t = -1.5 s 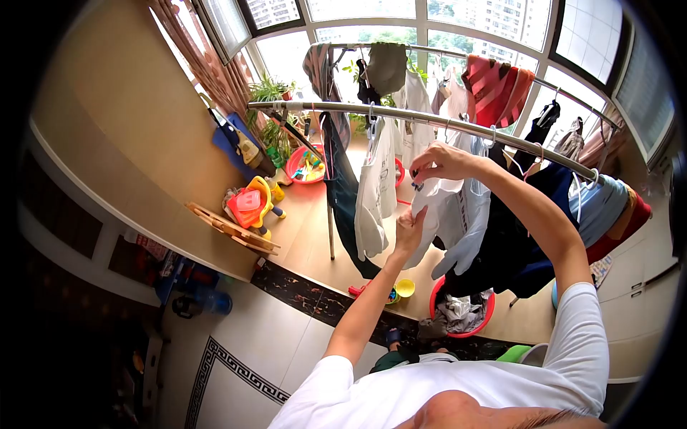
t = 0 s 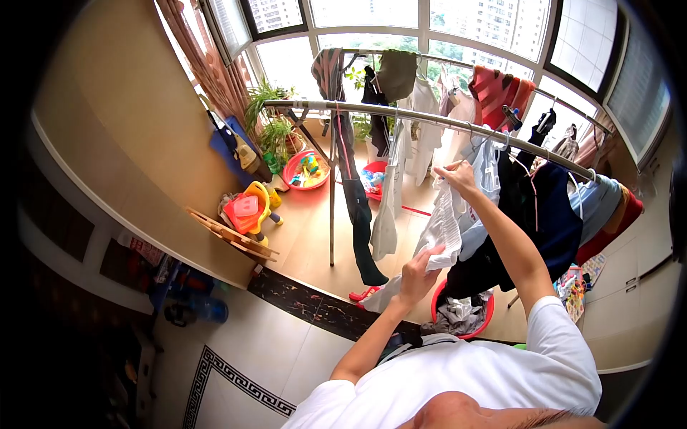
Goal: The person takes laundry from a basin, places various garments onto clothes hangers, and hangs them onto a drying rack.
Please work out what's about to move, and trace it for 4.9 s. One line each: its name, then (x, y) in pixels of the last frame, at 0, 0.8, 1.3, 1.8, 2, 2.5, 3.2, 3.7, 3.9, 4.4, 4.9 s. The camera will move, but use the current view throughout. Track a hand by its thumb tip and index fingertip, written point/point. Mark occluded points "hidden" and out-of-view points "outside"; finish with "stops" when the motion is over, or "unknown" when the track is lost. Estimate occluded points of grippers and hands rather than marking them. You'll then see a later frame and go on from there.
small white pants: (438, 236) (433, 269) (408, 345) outside outside outside stops
metal clip hanger: (472, 145) (473, 142) (468, 168) (472, 291) (484, 318) (503, 365) (479, 360) (472, 322) (453, 310) (460, 300) (499, 303)
small black pants: (445, 294) (445, 294) (445, 294) (445, 294) (445, 294) (445, 294) (445, 294) (445, 294) (445, 294) (446, 300) (463, 306)
left hand: (441, 264)/(442, 246) (436, 302)/(435, 296) (403, 367)/(399, 360) outside outside outside (479, 372)/(478, 368) (503, 360)/(498, 359) (510, 356)/(506, 353) (506, 356)/(505, 355) (505, 374)/(502, 371)
right hand: (436, 169)/(443, 177) (429, 150)/(428, 153) (430, 167)/(428, 158) (432, 316)/(427, 318) (456, 334)/(453, 335) (486, 392)/(485, 394) (486, 367)/(481, 355) (471, 328)/(464, 326) (455, 310)/(448, 307) (457, 304)/(456, 302) (492, 303)/(490, 301)

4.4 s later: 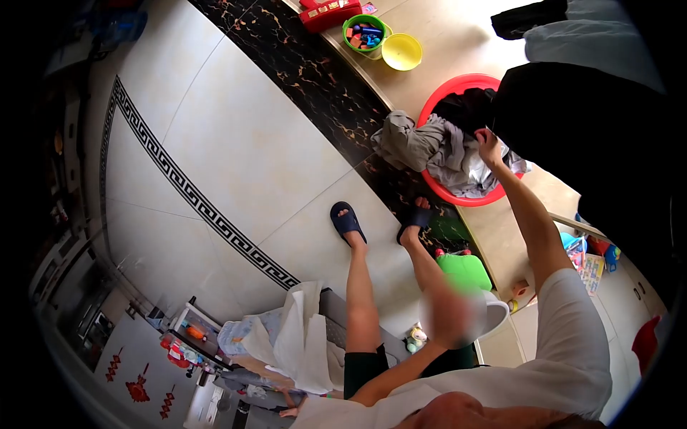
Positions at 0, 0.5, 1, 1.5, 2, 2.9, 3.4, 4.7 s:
metal clip hanger: (488, 134) (557, 236) (582, 344) hidden hidden hidden hidden hidden
small black pants: (465, 109) (500, 158) (553, 264) hidden hidden hidden hidden hidden
left hand: (468, 318)/(468, 312) (438, 332)/(440, 323) (375, 374)/(376, 366) (360, 370)/(372, 358) outside unknown
right hand: (476, 135)/(476, 131) (546, 219)/(548, 210) (595, 324)/(592, 313) unknown

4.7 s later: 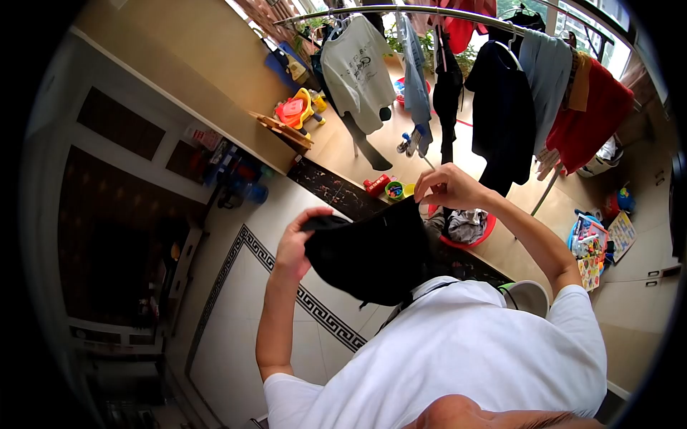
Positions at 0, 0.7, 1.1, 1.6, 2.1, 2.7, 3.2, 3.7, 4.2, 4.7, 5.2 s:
metal clip hanger: (432, 169) (393, 226) (420, 91) (442, 80) (450, 81) (469, 130) (358, 159) (366, 186) (384, 231) (369, 255) (378, 243)
small black pants: (370, 255) (311, 211) (335, 174) (357, 164) (364, 158) (347, 194) (338, 237) (342, 244) (343, 242) (344, 254) (355, 262)
left hand: (317, 226)/(329, 208) (228, 175)/(226, 158) (224, 179)/(224, 163) (243, 187)/(233, 180) (268, 194)/(250, 170) (255, 176)/(256, 173) (303, 176)/(301, 174) (284, 196)/(280, 188) (305, 188)/(308, 186) (294, 204)/(296, 205) (325, 218)/(323, 215)
right hand: (424, 202)/(421, 201) (366, 247)/(370, 221) (405, 99)/(395, 92) (415, 62)/(400, 58) (423, 54)/(411, 52) (442, 130)/(438, 133) (324, 196)/(330, 182) (359, 182)/(325, 142) (388, 210)/(333, 197) (417, 235)/(356, 176) (352, 204)/(351, 204)

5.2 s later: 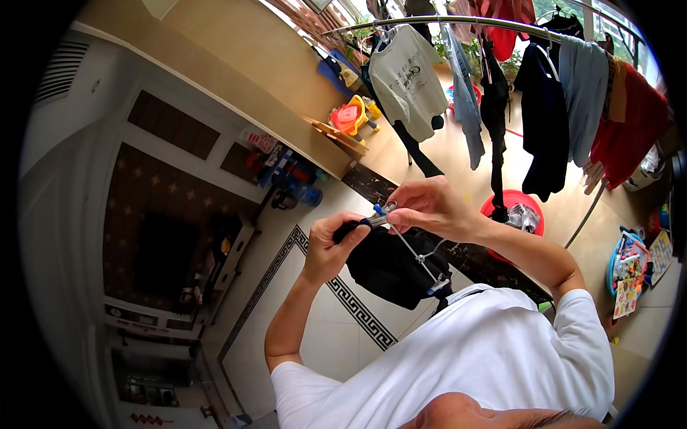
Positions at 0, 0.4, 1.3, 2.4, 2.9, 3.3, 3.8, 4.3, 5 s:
metal clip hanger: (413, 253) (406, 227) (435, 254) (377, 225) (409, 260) (436, 250) (427, 237) (408, 232) (418, 233)
small black pants: (392, 268) (405, 258) (399, 268) (397, 260) (446, 270) (467, 267) (451, 247) (436, 244) (471, 240)
left hand: (368, 227)/(367, 224) (373, 252)/(371, 219) (319, 249)/(336, 222) (294, 250)/(303, 236) (365, 266)/(355, 248) (464, 272)/(461, 253) (452, 239)/(448, 231) (426, 244)/(431, 230) (412, 248)/(427, 208)
right hand: (392, 216)/(392, 216) (408, 226)/(406, 218) (447, 244)/(420, 217) (450, 221)/(446, 205) (442, 252)/(439, 245) (452, 251)/(445, 242) (455, 282)/(442, 266) (457, 245)/(442, 220) (467, 225)/(463, 213)

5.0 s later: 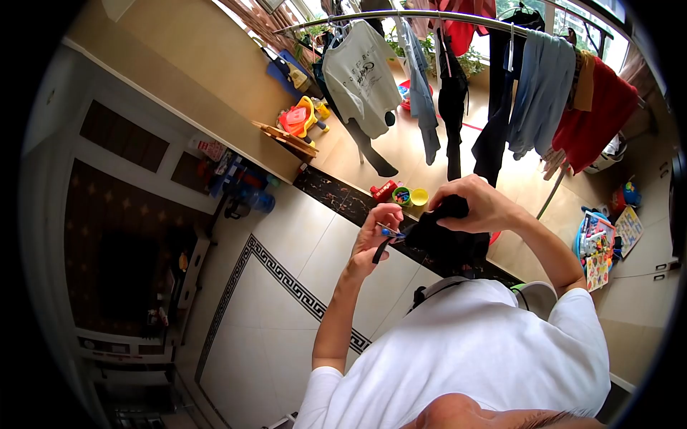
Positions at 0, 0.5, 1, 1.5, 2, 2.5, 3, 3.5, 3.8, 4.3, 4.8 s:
metal clip hanger: (390, 236) (421, 224) (422, 232) (425, 236) (417, 215) (388, 214) (355, 184) (330, 92) (349, 36) (359, 22) (352, 37)
small black pants: (449, 238) (467, 235) (459, 239) (454, 243) (452, 235) (432, 222) (396, 211) (344, 161) (362, 106) (375, 63) (381, 78)
left hand: (385, 252)/(397, 208) (414, 224)/(423, 197) (412, 219)/(415, 203) (427, 224)/(425, 211) (411, 201)/(410, 179) (368, 236)/(358, 218) (314, 232)/(329, 213) (283, 110)/(287, 112) (318, 44)/(320, 49) (344, 31)/(346, 38) (346, 60)/(335, 52)
right hand: (443, 223)/(438, 210) (463, 211)/(462, 201) (465, 219)/(465, 208) (452, 224)/(455, 213) (444, 211)/(441, 200) (421, 196)/(417, 187) (410, 147)/(408, 141) (459, 152)/(453, 148) (512, 179)/(508, 178) (508, 194)/(505, 192) (473, 188)/(472, 186)

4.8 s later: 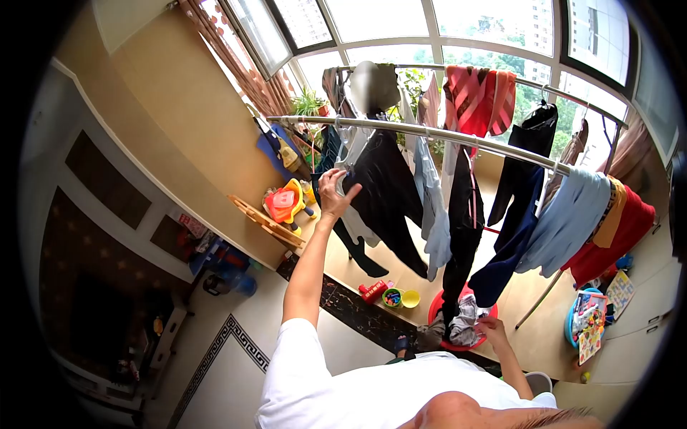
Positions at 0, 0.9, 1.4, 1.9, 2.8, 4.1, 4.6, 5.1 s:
white printed long-sleeve shirt: (352, 177) (352, 177) (330, 196) (358, 327) (426, 392) outside outside outside
dark teal garment: (341, 225) (341, 225) (333, 255) (354, 313) (416, 382) (408, 406) (395, 427) outside
pale gray plastic hanger: (343, 136) (322, 141) (299, 162) (362, 293) (435, 411) outside (420, 417) (417, 406)
pink hanger: hidden (314, 141) (290, 162) (353, 295) (424, 414) outside outside (405, 411)
left hand: (355, 184)/(342, 171) (319, 152)/(321, 157) (296, 179)/(301, 184) (354, 328)/(354, 328) outside outside outside unknown
right hand: (479, 325)/(477, 321) (449, 325)/(447, 322) (445, 317)/(443, 314) (382, 304)/(376, 279) (437, 412)/(437, 400) (453, 418)/(454, 416) (442, 400)/(426, 420) (430, 391)/(430, 395)

